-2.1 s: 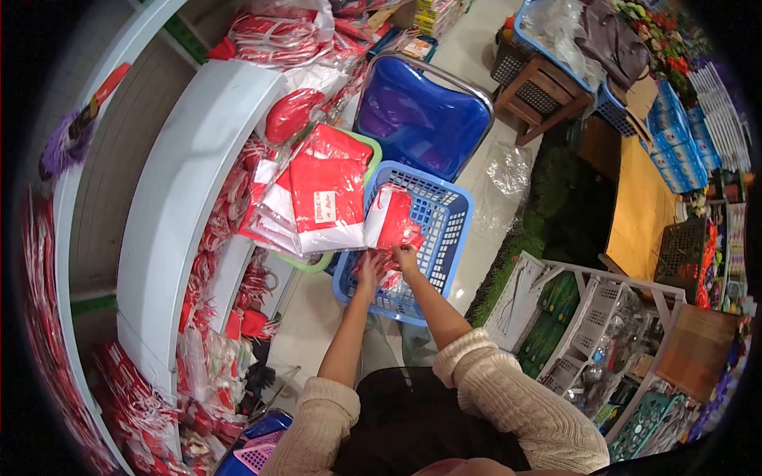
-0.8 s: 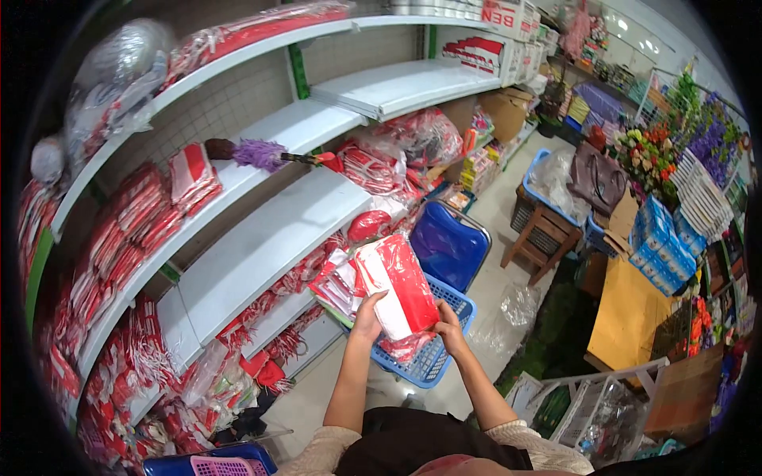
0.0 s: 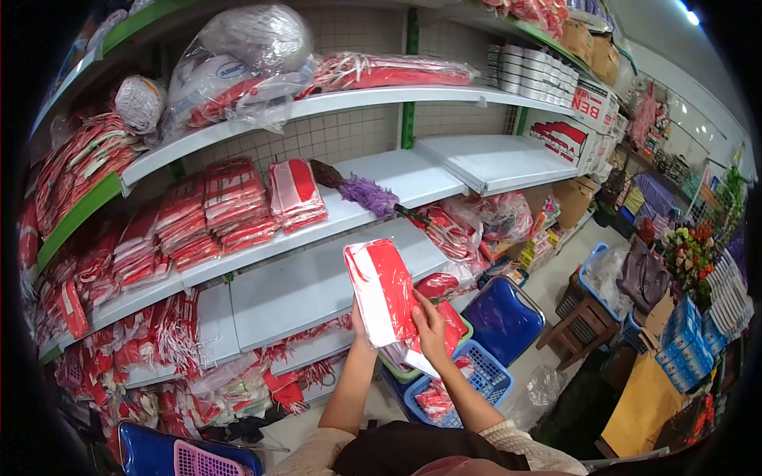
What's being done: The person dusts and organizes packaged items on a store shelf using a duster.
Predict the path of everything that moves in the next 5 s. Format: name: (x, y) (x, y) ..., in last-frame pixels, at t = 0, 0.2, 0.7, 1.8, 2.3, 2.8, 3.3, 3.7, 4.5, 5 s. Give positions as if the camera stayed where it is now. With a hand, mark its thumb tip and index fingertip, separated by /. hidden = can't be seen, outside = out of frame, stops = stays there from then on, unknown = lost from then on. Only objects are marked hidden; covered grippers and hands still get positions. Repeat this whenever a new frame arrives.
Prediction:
red and white flag packet in clear plastic: (382, 292) (357, 276) (332, 269) (348, 265) (346, 265) (343, 269) (331, 271) (331, 273) (350, 275) (363, 271)
purple and brown feather duster: (370, 196) (370, 196) (374, 200) (424, 328) (413, 330) (412, 326) (422, 233) (384, 192) (378, 190) (378, 190)
left hand: (356, 289)/(380, 277) (324, 274)/(352, 258) (304, 254)/(329, 243) (324, 256)/(343, 253) (323, 258)/(341, 256) (320, 262)/(337, 256) (305, 258)/(324, 251) (308, 260)/(323, 254) (323, 266)/(342, 259) (342, 268)/(373, 267)
right hand: (416, 309)/(416, 294) (408, 256)/(410, 242) (396, 242)/(401, 226) (447, 327)/(455, 330) (437, 326)/(445, 327) (431, 326)/(439, 328) (428, 274)/(445, 263) (405, 213)/(406, 198) (369, 275)/(375, 260) (351, 285)/(350, 270)

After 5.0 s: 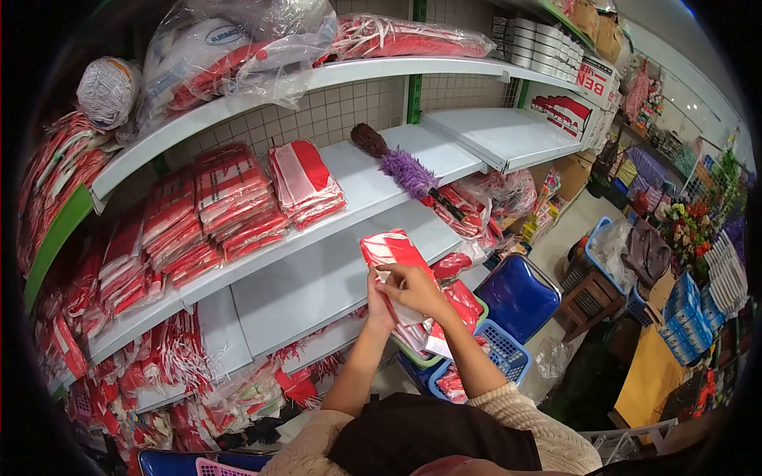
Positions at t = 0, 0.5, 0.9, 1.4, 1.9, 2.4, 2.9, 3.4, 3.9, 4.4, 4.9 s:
red and white flag packet in clear plastic: (399, 268) (381, 279) (375, 286) (369, 294) (374, 301) (372, 301) (373, 289) (363, 276) (352, 247) (306, 167) (297, 169)
purple and brown feather duster: (408, 174) (408, 175) (441, 263) (460, 305) (480, 292) (474, 305) (456, 248) (396, 178) stops
left hand: (373, 266)/(406, 261) (352, 270)/(372, 260) (341, 273)/(364, 265) (338, 282)/(360, 275) (345, 286)/(366, 281) (342, 286)/(361, 279) (342, 278)/(364, 273) (331, 267)/(351, 258) (316, 239)/(339, 229) (316, 205)/(284, 188) (312, 213)/(281, 197)
right hand: (388, 285)/(385, 268) (441, 215)/(444, 197) (454, 299)/(459, 286) (495, 317)/(499, 312) (497, 318)/(502, 318) (493, 320)/(497, 319) (470, 288)/(482, 274) (422, 203)/(419, 190) (377, 242)/(375, 230) (320, 155)/(324, 147) (310, 159)/(316, 150)

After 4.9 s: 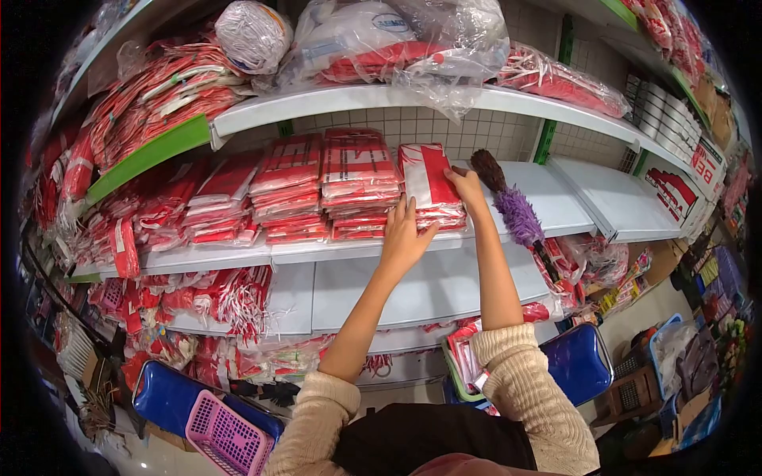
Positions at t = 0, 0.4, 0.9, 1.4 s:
left hand: (436, 224)/(410, 199) (464, 274)/(458, 255) (524, 364)/(528, 354) (508, 424)/(512, 419)
right hand: (444, 170)/(450, 163) (492, 271)/(496, 261) (522, 379)/(524, 373) (506, 437)/(504, 434)

